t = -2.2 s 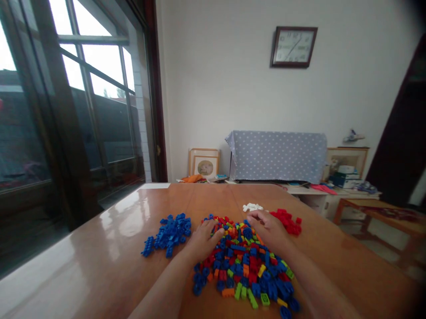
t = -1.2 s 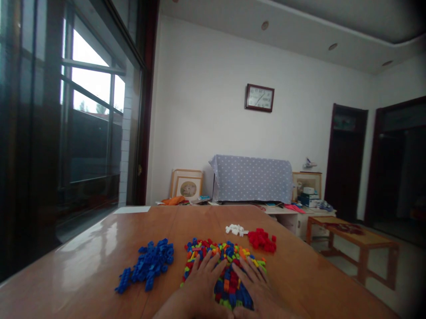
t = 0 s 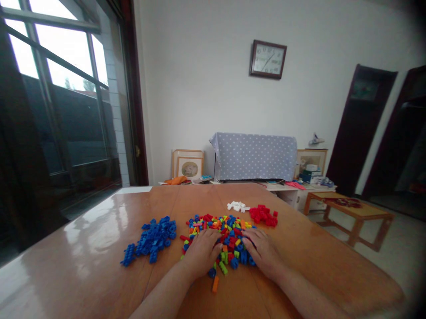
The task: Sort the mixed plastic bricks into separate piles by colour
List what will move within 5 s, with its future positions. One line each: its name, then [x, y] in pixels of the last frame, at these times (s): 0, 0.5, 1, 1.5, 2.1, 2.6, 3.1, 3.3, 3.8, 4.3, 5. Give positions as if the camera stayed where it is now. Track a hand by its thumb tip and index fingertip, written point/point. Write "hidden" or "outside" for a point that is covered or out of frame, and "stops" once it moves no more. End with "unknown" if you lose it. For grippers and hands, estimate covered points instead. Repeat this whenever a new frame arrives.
pile of mixed-colour bricks: [225, 241] [217, 248] stops
small blue brick: hidden [249, 268] [249, 268] [241, 268] [235, 261] [220, 233] [192, 222] hidden hidden hidden hidden
left hand: [222, 245]/[224, 238] [223, 247]/[226, 236] [223, 249]/[225, 235] [223, 248]/[225, 237] [224, 248]/[227, 240] [218, 242]/[221, 224] [195, 224]/[193, 221] [176, 223]/[173, 223] [217, 233]/[216, 219] [207, 227]/[209, 231] [208, 238]/[208, 235]
right hand: [246, 241]/[241, 235] [253, 240]/[250, 243] [245, 271]/[245, 268] [235, 274]/[235, 267] [235, 264]/[231, 262] [223, 233]/[221, 238] [220, 220]/[218, 224] [223, 219]/[222, 224] stops

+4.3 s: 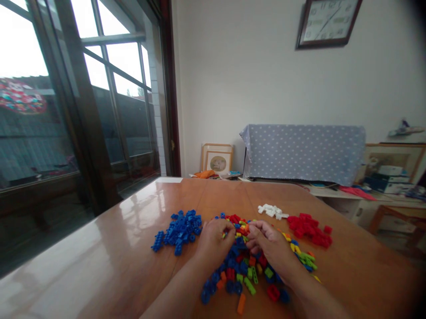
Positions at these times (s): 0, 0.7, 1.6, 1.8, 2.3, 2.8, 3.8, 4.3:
left hand: [233, 231]/[235, 236] [234, 243]/[234, 239] [202, 215]/[202, 210] [209, 220]/[207, 214] [208, 222]/[208, 216] [209, 223]/[210, 216] [219, 220]/[217, 213] [213, 221]/[213, 218]
right hand: [251, 227]/[248, 228] [254, 226]/[252, 230] [260, 223]/[257, 227] [259, 223]/[257, 227] [261, 222]/[258, 227] [261, 222]/[258, 227] [262, 222]/[258, 227] [267, 219]/[264, 223]

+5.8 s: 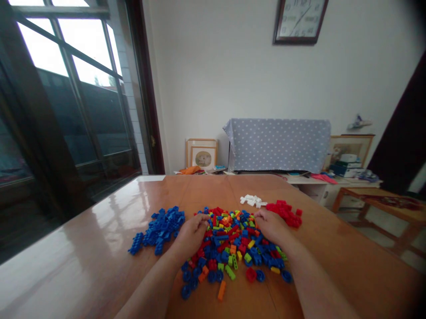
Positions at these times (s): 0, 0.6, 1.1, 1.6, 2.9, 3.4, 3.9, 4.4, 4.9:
small blue brick: hidden hidden hidden hidden [248, 251] [227, 239] [207, 219] hidden hidden
left hand: [209, 222]/[211, 219] [210, 224]/[213, 220] [218, 234]/[219, 223] [221, 241]/[222, 226] [220, 239]/[224, 226] [230, 248]/[233, 233] [209, 220]/[212, 217] [167, 213]/[166, 211] [167, 214]/[165, 210]
right hand: [257, 219]/[254, 222] [260, 224]/[263, 231] [247, 229]/[240, 225] [244, 228]/[239, 226] [255, 254]/[250, 250] [231, 239]/[231, 240] [240, 218]/[237, 221] [254, 208]/[254, 213] [265, 224]/[269, 230]

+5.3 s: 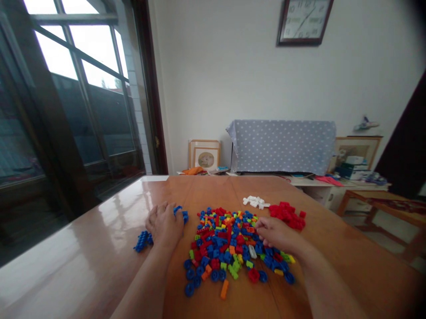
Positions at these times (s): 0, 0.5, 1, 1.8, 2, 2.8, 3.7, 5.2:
small blue brick: hidden [259, 243] [249, 234] [230, 230] [211, 220] hidden hidden hidden
left hand: [178, 210]/[176, 205] [193, 212]/[192, 207] [211, 220]/[213, 212] [229, 236]/[233, 229] [213, 225]/[216, 218] [182, 219]/[181, 211] [184, 214]/[183, 210] unknown
right hand: [260, 231]/[259, 235] [259, 255]/[260, 243] [250, 242]/[251, 234] [236, 223]/[233, 227] [241, 216]/[241, 221] [238, 219]/[240, 221] [233, 230]/[230, 229] [242, 220]/[238, 225]

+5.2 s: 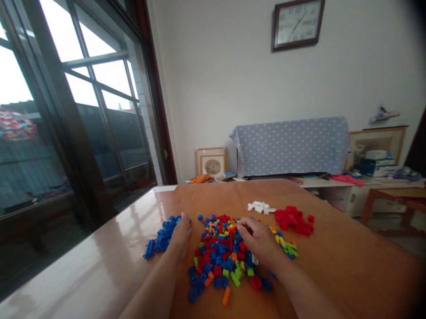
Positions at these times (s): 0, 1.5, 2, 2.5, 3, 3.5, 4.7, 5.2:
small blue brick: hidden hidden hidden hidden hidden [239, 246] [245, 239] [228, 236]
right hand: [241, 226]/[238, 231] [244, 222]/[242, 228] [250, 218]/[247, 221] [242, 252]/[232, 242] [257, 241]/[250, 237] [240, 252]/[233, 247] [246, 241]/[246, 241] [233, 237]/[230, 239]

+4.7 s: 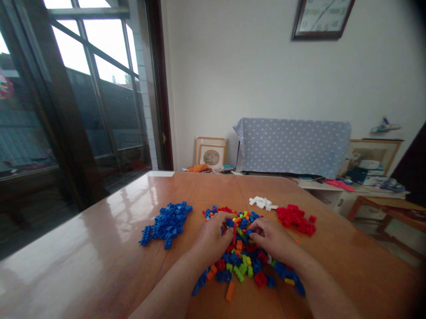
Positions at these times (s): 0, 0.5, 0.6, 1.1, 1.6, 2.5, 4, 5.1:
small blue brick: [250, 233] [235, 229] [234, 230] [209, 220] [191, 212] hidden hidden hidden
left hand: [230, 230]/[235, 219] [236, 236]/[243, 227] [233, 235]/[240, 227] [190, 220]/[192, 215] [187, 218]/[191, 212] [212, 216]/[216, 216] [223, 248]/[225, 237] unknown
right hand: [252, 236]/[251, 235] [241, 231]/[236, 232] [241, 230]/[236, 227] [243, 227]/[239, 225] [245, 225]/[241, 224] [239, 235]/[235, 222] [242, 239]/[241, 238] [245, 232]/[240, 228]

